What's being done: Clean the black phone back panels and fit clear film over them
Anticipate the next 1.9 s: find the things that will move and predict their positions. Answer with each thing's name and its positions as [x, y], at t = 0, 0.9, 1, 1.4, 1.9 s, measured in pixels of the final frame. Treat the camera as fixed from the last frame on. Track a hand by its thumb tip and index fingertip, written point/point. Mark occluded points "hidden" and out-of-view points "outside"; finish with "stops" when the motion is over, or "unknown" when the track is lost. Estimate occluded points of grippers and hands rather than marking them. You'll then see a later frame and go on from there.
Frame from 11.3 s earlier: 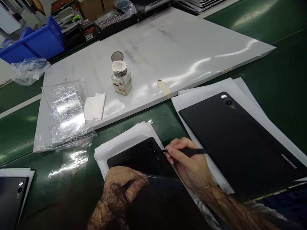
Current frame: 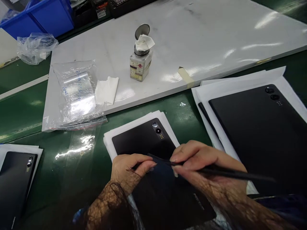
black tweezers: [218, 172] [193, 128] [193, 129] [207, 140] [180, 141]
clear film sheet: [162, 182] [169, 180] stops
left hand: [153, 161]/[153, 161] [157, 162]/[162, 162] [158, 162]/[162, 163] [158, 163]/[159, 166] [159, 164]/[160, 167]
right hand: [169, 160]/[183, 164] [168, 127]/[179, 131] [168, 127]/[179, 131] [177, 127]/[175, 127] [168, 131]/[152, 134]

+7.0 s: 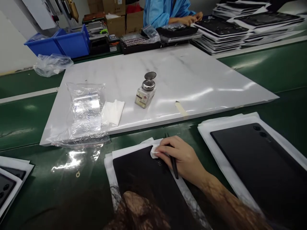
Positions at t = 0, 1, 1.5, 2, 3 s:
black tweezers: [173, 160] [185, 150] [172, 152] [152, 83] [194, 185]
clear film sheet: hidden hidden hidden [157, 202] [159, 213]
small crumpled white wipe: [155, 151] [167, 138] [156, 144] [146, 80] [148, 80]
right hand: [154, 144]/[153, 149] [168, 138]/[165, 139] [158, 141]/[157, 146] [145, 75]/[145, 78] [162, 182]/[169, 193]

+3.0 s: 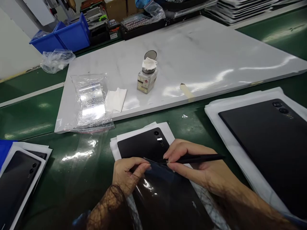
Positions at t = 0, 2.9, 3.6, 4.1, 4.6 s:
black tweezers: [194, 158] [186, 130] [195, 132] [197, 150] [194, 144]
clear film sheet: [161, 184] hidden hidden [164, 177] [164, 175]
right hand: [164, 159]/[170, 167] [166, 129]/[174, 133] [178, 130]/[183, 135] [173, 158]/[179, 158] unknown

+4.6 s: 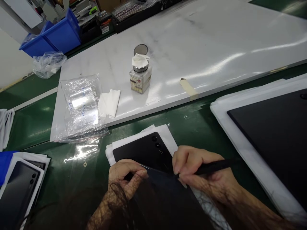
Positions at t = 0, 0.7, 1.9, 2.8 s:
black tweezers: [195, 153] [191, 143] [183, 157] hidden
left hand: [144, 170]/[146, 174] [148, 172]/[149, 176] [149, 175]/[152, 180] [150, 175]/[151, 177]

